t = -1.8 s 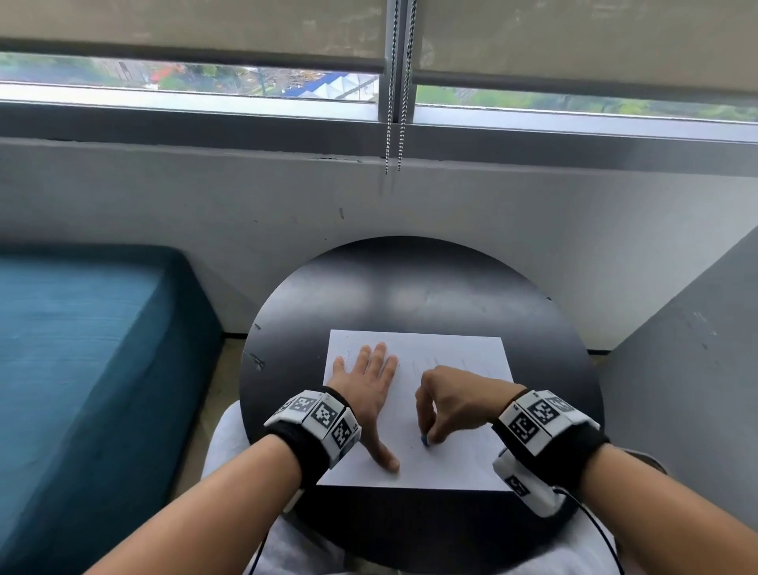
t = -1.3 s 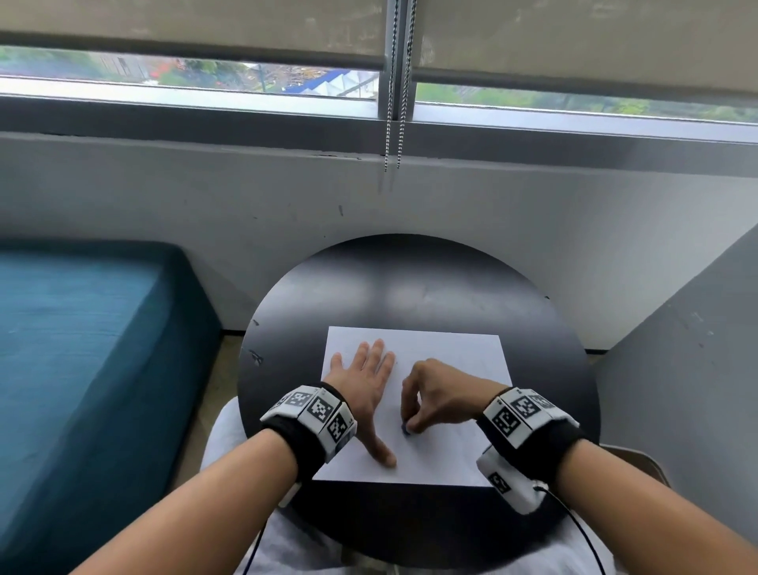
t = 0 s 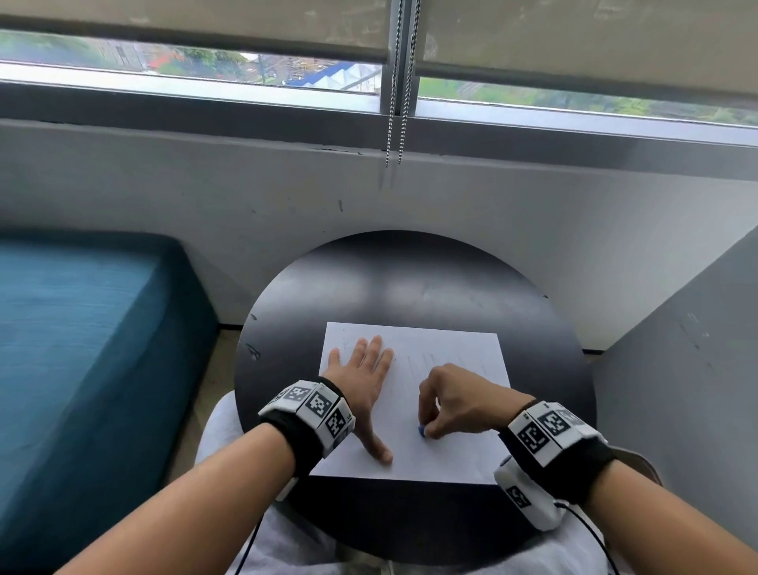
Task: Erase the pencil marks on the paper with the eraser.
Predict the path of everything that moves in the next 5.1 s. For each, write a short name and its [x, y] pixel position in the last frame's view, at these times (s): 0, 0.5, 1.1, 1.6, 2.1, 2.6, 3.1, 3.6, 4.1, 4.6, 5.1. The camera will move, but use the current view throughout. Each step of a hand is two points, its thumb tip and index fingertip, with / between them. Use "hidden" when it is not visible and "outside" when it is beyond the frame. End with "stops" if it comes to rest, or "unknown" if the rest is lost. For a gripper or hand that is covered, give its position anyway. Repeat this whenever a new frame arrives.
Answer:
small blue eraser: [423, 430] [418, 392] [419, 402] [407, 356] [410, 367] [409, 350] [418, 377] [421, 378] [427, 396] [436, 421] [408, 353]
right hand: [428, 433]/[426, 430] [421, 397]/[420, 393] [424, 401]/[419, 395] [409, 360]/[409, 356] [413, 372]/[413, 368] [411, 354]/[409, 352] [420, 382]/[417, 376] [427, 384]/[423, 379] [433, 400]/[428, 394] [442, 425]/[436, 421] [410, 358]/[409, 352]

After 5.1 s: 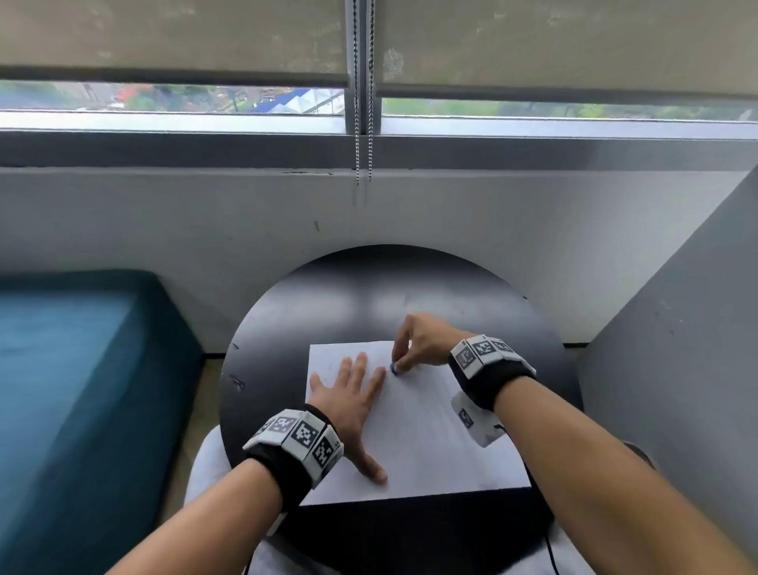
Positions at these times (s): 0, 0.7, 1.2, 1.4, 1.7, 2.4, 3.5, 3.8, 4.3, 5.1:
small blue eraser: [394, 369] [401, 375] [404, 387] [399, 372] [395, 402] [403, 416] [473, 441] stops
left hand: [379, 482]/[379, 365] [378, 483]/[380, 365] [378, 483]/[380, 365] [378, 482]/[380, 365] [379, 484]/[379, 365] [379, 484]/[379, 366] [414, 535]/[410, 469] [409, 453]/[415, 390] [450, 487]/[444, 411] [400, 409]/[379, 356]
right hand: [397, 373]/[395, 367] [404, 379]/[403, 373] [408, 394]/[407, 389] [402, 377]/[404, 373] [399, 406]/[405, 406] [406, 419]/[411, 418] [469, 447]/[482, 448] stops

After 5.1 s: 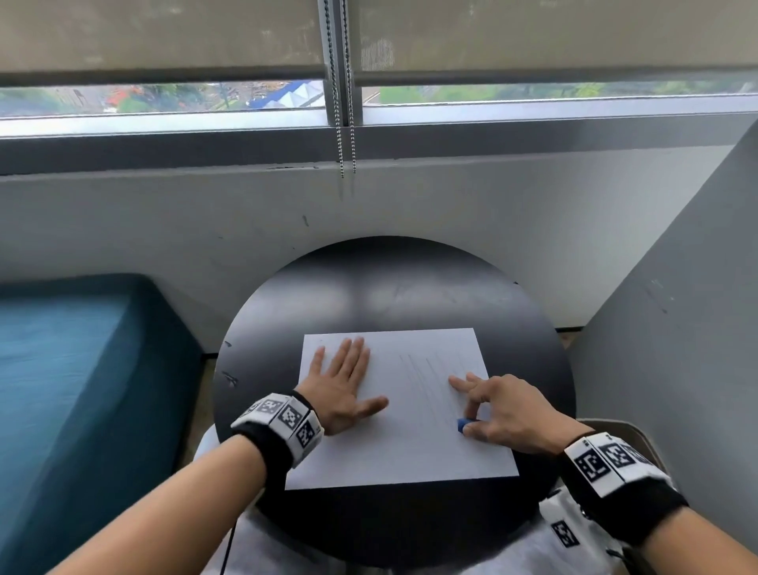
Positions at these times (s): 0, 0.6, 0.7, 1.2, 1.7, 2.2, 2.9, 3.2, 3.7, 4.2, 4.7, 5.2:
small blue eraser: [464, 424] [464, 425] [464, 424] [464, 424] [431, 371] [399, 351] [401, 358] [402, 362] [407, 377] [416, 413] [412, 406] [394, 361]
left hand: [388, 396]/[370, 347] [393, 370]/[357, 331] [404, 398]/[380, 347] [400, 433]/[390, 344] [393, 452]/[386, 345] stops
right hand: [460, 432]/[473, 433] [459, 432]/[470, 433] [459, 430]/[470, 431] [460, 430]/[467, 432] [429, 377]/[435, 375] [400, 352]/[400, 350] [408, 363]/[403, 359] [409, 365]/[404, 362] [413, 382]/[408, 377] [419, 411]/[416, 407] [418, 406]/[413, 403] [399, 362]/[396, 361]

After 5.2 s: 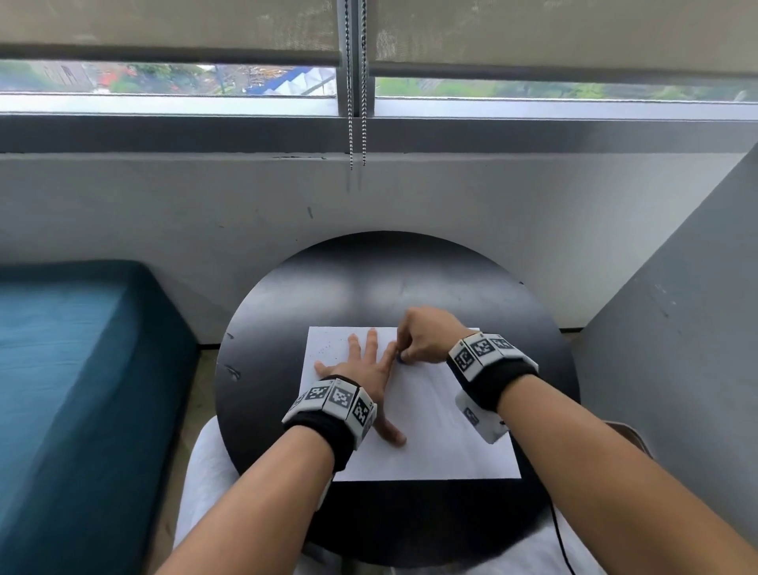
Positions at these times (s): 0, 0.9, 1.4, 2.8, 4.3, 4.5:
small blue eraser: [400, 358] [401, 369] [410, 351] [411, 368] [429, 404] [438, 426]
left hand: [399, 449]/[394, 342] [399, 450]/[392, 342] [413, 449]/[398, 344] [421, 444]/[396, 340] stops
right hand: [406, 359]/[403, 358] [408, 372]/[400, 363] [413, 357]/[410, 353] [418, 371]/[412, 368] [437, 407]/[430, 404] [443, 426]/[436, 424]

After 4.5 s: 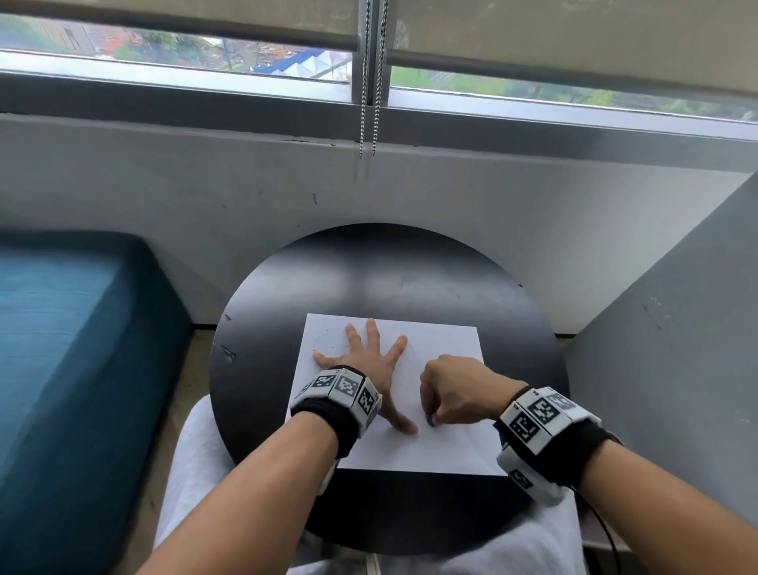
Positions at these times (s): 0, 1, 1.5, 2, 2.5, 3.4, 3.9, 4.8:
small blue eraser: [430, 420] [428, 413] [417, 375] [414, 355] [414, 359] [416, 360] [417, 360] [426, 381]
right hand: [435, 421]/[428, 418] [435, 414]/[430, 413] [421, 379]/[416, 373] [419, 359]/[413, 356] [419, 361]/[411, 354] [418, 362]/[414, 356] [422, 362]/[416, 358] [433, 381]/[424, 377]

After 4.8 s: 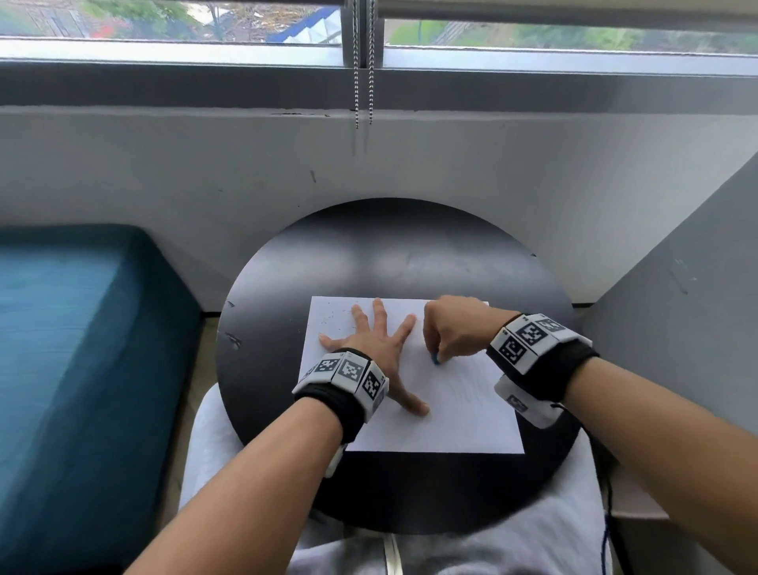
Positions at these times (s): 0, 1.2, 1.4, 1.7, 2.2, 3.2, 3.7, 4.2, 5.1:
small blue eraser: [436, 359] [441, 382] [416, 333] [431, 372] [424, 340] [455, 400] [432, 353] [435, 364] [481, 402]
right hand: [443, 359]/[434, 355] [446, 386]/[440, 383] [421, 339]/[414, 332] [436, 374]/[429, 366] [433, 345]/[425, 340] [459, 398]/[452, 397] [436, 356]/[431, 352] [439, 367]/[434, 361] [476, 403]/[480, 397]

